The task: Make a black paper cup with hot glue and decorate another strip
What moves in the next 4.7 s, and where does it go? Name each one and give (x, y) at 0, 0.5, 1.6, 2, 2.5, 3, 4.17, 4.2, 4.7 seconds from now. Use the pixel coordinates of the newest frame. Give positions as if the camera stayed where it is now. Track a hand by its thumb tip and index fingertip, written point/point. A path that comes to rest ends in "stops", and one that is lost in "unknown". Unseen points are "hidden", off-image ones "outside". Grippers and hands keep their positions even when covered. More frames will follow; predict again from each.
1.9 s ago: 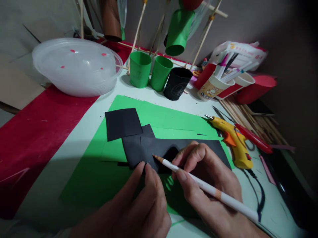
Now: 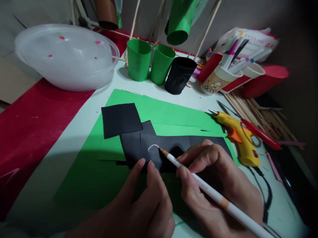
white marker pen: (214, 194) (211, 210) (254, 206) (219, 190) (209, 191) (211, 190) (196, 186) (196, 185) (200, 177)
left hand: (159, 220)/(157, 199) (158, 213)/(172, 186) (162, 212)/(156, 200) (159, 216)/(157, 194) (162, 208)/(159, 189) (161, 213)/(158, 190) (163, 217)/(154, 197) (163, 218)/(155, 197) (158, 211)/(154, 195)
right hand: (178, 169)/(190, 176) (179, 180)/(190, 197) (201, 171)/(219, 183) (184, 173)/(193, 176) (184, 180)/(183, 184) (185, 176)/(187, 178) (170, 178)/(171, 176) (170, 177)/(170, 175) (177, 166)/(178, 168)

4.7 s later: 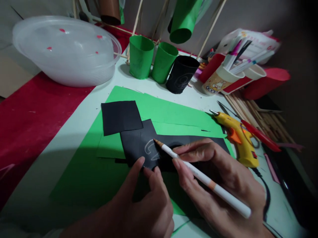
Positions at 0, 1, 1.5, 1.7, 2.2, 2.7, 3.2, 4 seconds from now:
white marker pen: (202, 177) (221, 204) (218, 208) (219, 206) (239, 205) (246, 212) (242, 216) (260, 208)
left hand: (157, 210)/(153, 195) (160, 210)/(155, 191) (161, 210)/(157, 193) (163, 211)/(158, 193) (161, 215)/(155, 201) (150, 223)/(152, 200) (154, 222)/(154, 200) (162, 212)/(158, 207)
right hand: (178, 165)/(179, 167) (189, 189)/(197, 191) (185, 189)/(191, 193) (186, 187)/(193, 194) (201, 177)/(207, 186) (207, 182)/(216, 192) (208, 193)/(218, 201) (211, 176)/(224, 188)

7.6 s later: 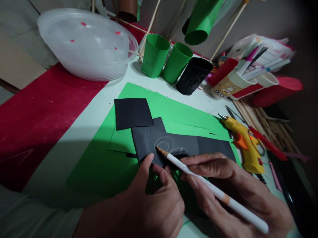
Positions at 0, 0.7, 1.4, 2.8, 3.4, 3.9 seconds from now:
white marker pen: (212, 188) (224, 192) (217, 188) (287, 228) (287, 187) (267, 171)
long black paper strip: (191, 149) (191, 149) (191, 149) (195, 153) stops
right hand: (187, 179)/(187, 176) (196, 177)/(200, 178) (188, 177)/(191, 175) (234, 185)/(252, 216) (251, 161)/(250, 162) (234, 155)/(234, 160)

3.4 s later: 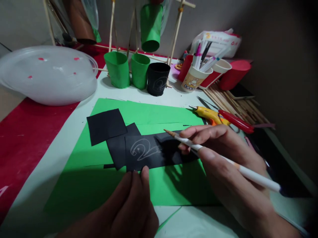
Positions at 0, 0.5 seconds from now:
white marker pen: (223, 159) (220, 149)

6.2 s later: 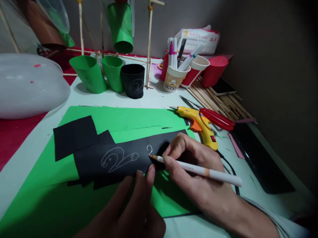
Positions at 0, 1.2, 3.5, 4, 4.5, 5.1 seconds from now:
white marker pen: (196, 169) (187, 158) (205, 149) (197, 157) (198, 159) (207, 158)
right hand: (165, 155)/(177, 167) (162, 148)/(168, 154) (179, 138)/(186, 148) (169, 148)/(178, 157) (168, 147)/(176, 156) (174, 146)/(183, 156)

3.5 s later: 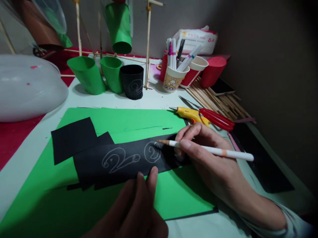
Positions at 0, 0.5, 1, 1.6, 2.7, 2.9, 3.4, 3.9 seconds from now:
white marker pen: (207, 149) (199, 158) (199, 160) (209, 159) (247, 133) (249, 137) (208, 144) (204, 155)
long black paper strip: (143, 157) (143, 157) (143, 157) (143, 157) (145, 160) (139, 163) (123, 170) (121, 164)
right hand: (180, 139)/(188, 149) (170, 149)/(179, 158) (169, 148)/(177, 157) (175, 147)/(185, 157) (214, 118)/(227, 129) (210, 123)/(223, 133) (182, 136)/(188, 143) (174, 146)/(182, 157)

